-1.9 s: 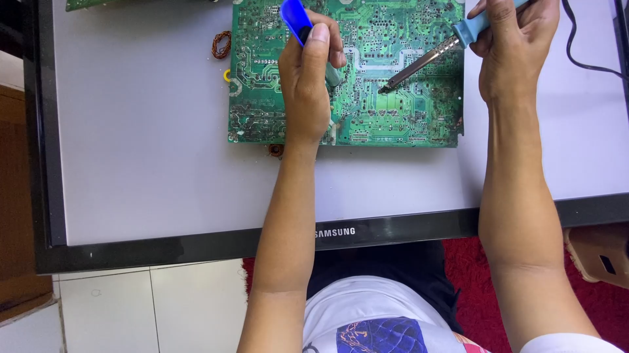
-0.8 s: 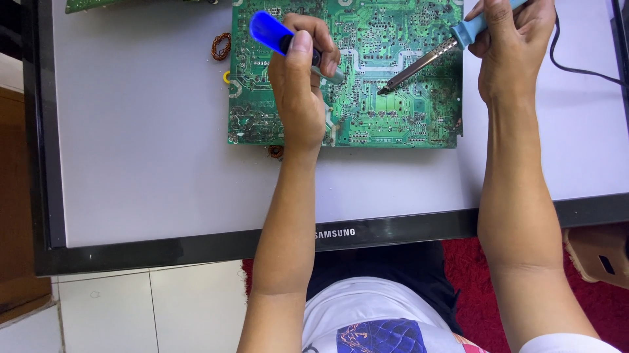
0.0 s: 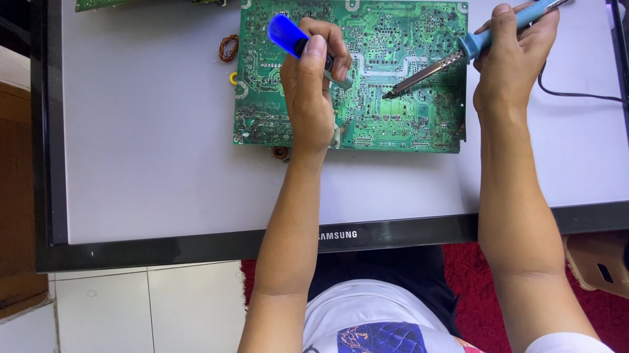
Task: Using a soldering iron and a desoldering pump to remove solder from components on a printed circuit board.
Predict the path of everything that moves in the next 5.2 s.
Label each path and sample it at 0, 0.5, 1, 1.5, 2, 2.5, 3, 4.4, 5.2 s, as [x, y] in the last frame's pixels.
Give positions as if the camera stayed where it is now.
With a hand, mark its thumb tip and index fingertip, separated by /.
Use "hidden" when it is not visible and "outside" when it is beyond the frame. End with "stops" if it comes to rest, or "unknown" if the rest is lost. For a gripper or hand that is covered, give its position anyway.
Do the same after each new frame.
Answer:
blue and silver desoldering pump: [310, 53] [309, 52] [317, 53] [351, 55] [369, 57] [332, 58] [339, 50] [297, 76] [272, 52]
soldering iron with light blue handle: [471, 46] [472, 44] [471, 46] [478, 46] [500, 40] [482, 43] [491, 41] stops
left hand: [322, 43]/[341, 54] [319, 42]/[341, 52] [324, 43]/[342, 53] [360, 45]/[377, 57] [356, 56]/[390, 67] [328, 38]/[347, 71] [355, 41]/[366, 55] [262, 45]/[278, 50] [218, 27]/[261, 37]
right hand: [505, 8]/[515, 16] outside [507, 0]/outside [522, 2]/outside outside [525, 2]/[535, 2] [531, 3]/[545, 2] [524, 5]/[536, 1] [524, 7]/[536, 6]

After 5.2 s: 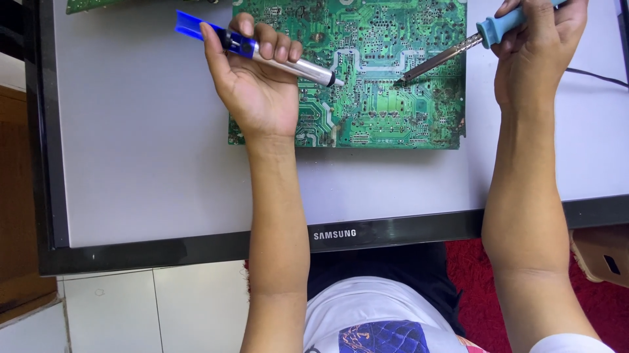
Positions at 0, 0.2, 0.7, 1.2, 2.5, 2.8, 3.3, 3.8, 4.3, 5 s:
blue and silver desoldering pump: [261, 52] [265, 47] [270, 46] [279, 46] [356, 34] [361, 34] [360, 35] [365, 37] [408, 44] [290, 45]
soldering iron with light blue handle: [487, 33] [484, 34] [478, 32] [478, 31] [481, 32] [480, 32] [482, 32] [491, 30] [511, 26] [487, 31]
left hand: [204, 28]/[250, 37] [218, 24]/[263, 36] [232, 24]/[273, 34] [250, 25]/[284, 34] [328, 10]/[374, 30] [360, 13]/[385, 36] [367, 19]/[387, 22] [378, 21]/[394, 25] [443, 51]/[426, 35] [260, 40]/[312, 57]

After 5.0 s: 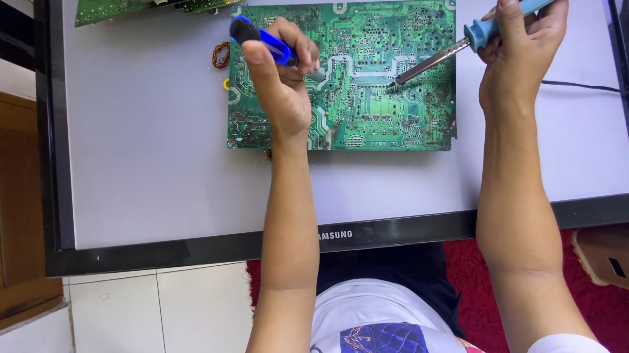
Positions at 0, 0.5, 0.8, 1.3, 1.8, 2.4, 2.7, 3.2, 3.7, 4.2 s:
blue and silver desoldering pump: [282, 52] [278, 41] [279, 43] [267, 47] [274, 51] [284, 50] [283, 50] [285, 50] [294, 50] [297, 50]
soldering iron with light blue handle: [476, 36] [456, 35] [448, 39] [447, 42] stops
left hand: [253, 48]/[304, 63] [279, 27]/[307, 25] [279, 29]/[305, 26] [270, 35]/[288, 43] [266, 36]/[296, 49] [287, 31]/[306, 45] [284, 32]/[303, 45] [285, 35]/[307, 44] [297, 34]/[319, 42] [301, 36]/[320, 46]
right hand: outside [486, 2]/[498, 8] [475, 8]/[490, 9] [472, 24]/[487, 12] [474, 29]/[488, 10] [476, 28]/[493, 13] [476, 28]/[491, 2] [478, 35]/outside [474, 46]/outside [477, 46]/outside

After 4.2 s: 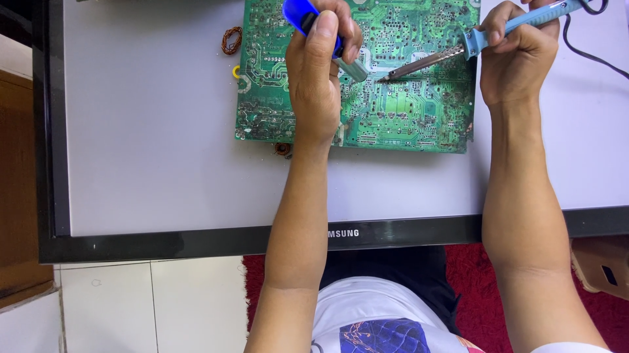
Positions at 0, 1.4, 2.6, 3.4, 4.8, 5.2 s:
soldering iron with light blue handle: [472, 43] [468, 28] [451, 11] [456, 11] hidden [458, 7]
left hand: [332, 23]/[349, 35] [326, 21]/[347, 33] [325, 23]/[343, 34] [326, 22]/[346, 32] [319, 23]/[337, 32] [320, 22]/[338, 33]
right hand: [500, 46]/outside outside outside outside unknown

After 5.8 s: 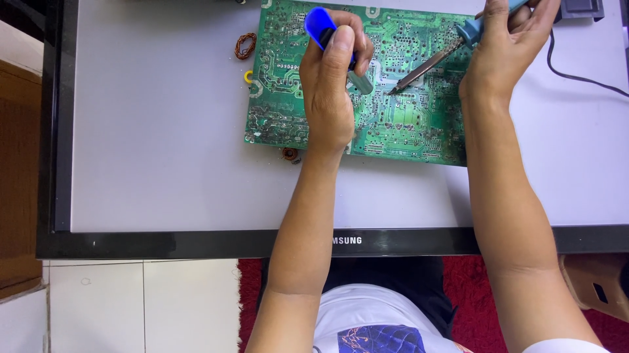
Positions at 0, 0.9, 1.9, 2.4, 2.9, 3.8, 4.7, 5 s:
blue and silver desoldering pump: [339, 51] [352, 52] [377, 50] [383, 51] [395, 45] [329, 49] [336, 46] [343, 35]
soldering iron with light blue handle: [468, 33] [468, 33] [468, 30] [486, 26] [502, 23] [464, 33] stops
left hand: [346, 35]/[361, 45] [359, 37]/[375, 47] [384, 35]/[396, 45] [392, 36]/[405, 47] [417, 42]/[422, 39] [328, 29]/[362, 54] [353, 41]/[376, 37] [361, 33]/[382, 19]

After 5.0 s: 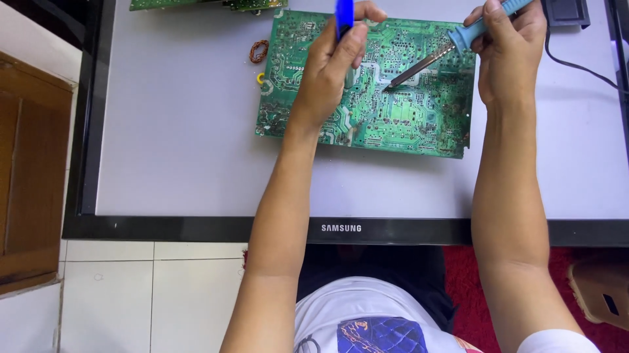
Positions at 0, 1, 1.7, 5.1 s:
blue and silver desoldering pump: [345, 34] [315, 54] [318, 55] [312, 58]
soldering iron with light blue handle: [459, 38] [464, 47] [438, 59] hidden
left hand: [360, 32]/[379, 21] [321, 43]/[337, 59] [325, 45]/[343, 57] [320, 49]/[336, 61]
right hand: [489, 1]/[498, 1] [499, 9]/[509, 8] [447, 38]/[469, 28] unknown

